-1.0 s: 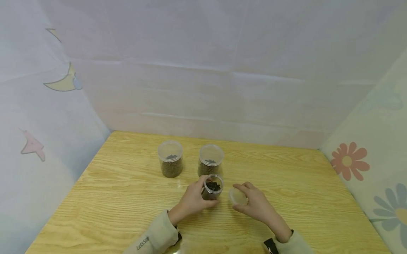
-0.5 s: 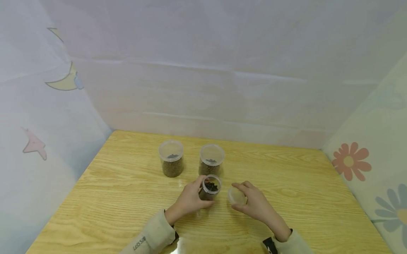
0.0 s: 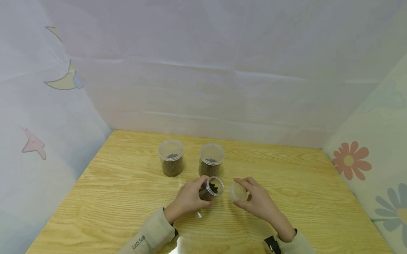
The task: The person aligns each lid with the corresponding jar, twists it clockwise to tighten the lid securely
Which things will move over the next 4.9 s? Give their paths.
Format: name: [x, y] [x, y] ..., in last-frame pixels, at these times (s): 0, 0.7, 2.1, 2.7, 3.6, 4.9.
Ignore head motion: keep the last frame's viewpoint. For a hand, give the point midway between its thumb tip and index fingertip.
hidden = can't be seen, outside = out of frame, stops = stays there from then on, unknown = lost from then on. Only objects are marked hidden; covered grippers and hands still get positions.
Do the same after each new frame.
small translucent lid: [238, 192] [235, 189] [222, 190] stops
right hand: [238, 191] [235, 189] [222, 190] [221, 192] [224, 193] [224, 189]

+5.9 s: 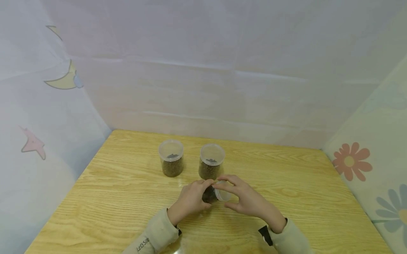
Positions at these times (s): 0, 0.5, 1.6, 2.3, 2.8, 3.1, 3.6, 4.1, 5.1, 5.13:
right hand: [222, 198] [223, 196] [223, 188] [226, 197] [226, 196] [226, 194] [225, 190] stops

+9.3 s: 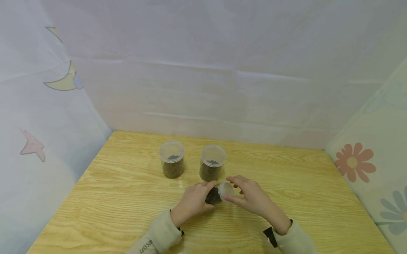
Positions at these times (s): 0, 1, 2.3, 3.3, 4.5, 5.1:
small clear jar of tea leaves: [215, 194] [215, 194] [215, 193] [219, 193] [238, 186] [252, 174]
small translucent lid: [226, 191] [226, 191] [226, 190] [224, 188] [241, 180] [255, 169]
left hand: [220, 196] [220, 196] [220, 195] [224, 196] [245, 189] [259, 177]
right hand: [229, 190] [227, 192] [225, 192] [244, 193] [277, 204] [280, 204]

